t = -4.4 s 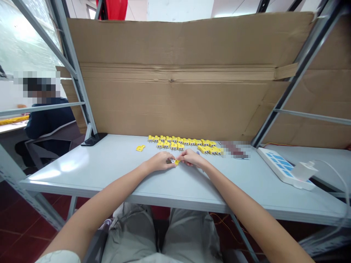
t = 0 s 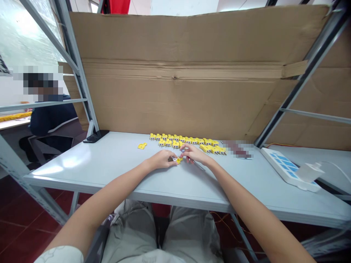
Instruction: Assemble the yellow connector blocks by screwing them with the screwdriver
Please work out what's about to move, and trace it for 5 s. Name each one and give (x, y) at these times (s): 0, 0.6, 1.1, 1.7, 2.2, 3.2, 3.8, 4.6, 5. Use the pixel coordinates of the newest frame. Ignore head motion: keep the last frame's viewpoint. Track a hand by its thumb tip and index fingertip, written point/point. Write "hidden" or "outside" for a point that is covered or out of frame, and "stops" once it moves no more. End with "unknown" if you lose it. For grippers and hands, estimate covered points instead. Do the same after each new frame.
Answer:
small red-handled screwdriver: (192, 161) (192, 149) (188, 144) stops
right hand: (184, 156)/(181, 150) (186, 141)/(190, 137) (188, 135)/(195, 135) (188, 136)/(194, 135) (184, 139)/(187, 134) (182, 140)/(182, 133) (184, 138)/(186, 134) stops

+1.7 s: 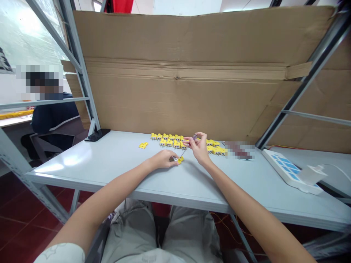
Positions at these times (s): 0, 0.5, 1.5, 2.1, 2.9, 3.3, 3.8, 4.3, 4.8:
right hand: (189, 137)/(195, 136) (185, 139)/(188, 134) (184, 140)/(184, 133) (185, 138)/(187, 134) (185, 139)/(187, 134) (186, 138)/(188, 135) (184, 140)/(189, 136) (184, 140)/(187, 135) (194, 135)/(198, 131)

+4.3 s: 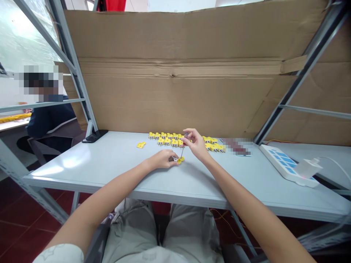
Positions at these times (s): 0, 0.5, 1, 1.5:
small red-handled screwdriver: (184, 145) (192, 141) (208, 159) hidden
flat yellow connector cover: (141, 145) (141, 145) (153, 145) (165, 145)
left hand: (179, 164)/(179, 160) (177, 163)/(179, 158) (153, 143)/(151, 139) (166, 142)/(166, 145)
right hand: (181, 138)/(184, 133) (191, 133)/(195, 129) (197, 154)/(197, 151) (182, 144)/(177, 139)

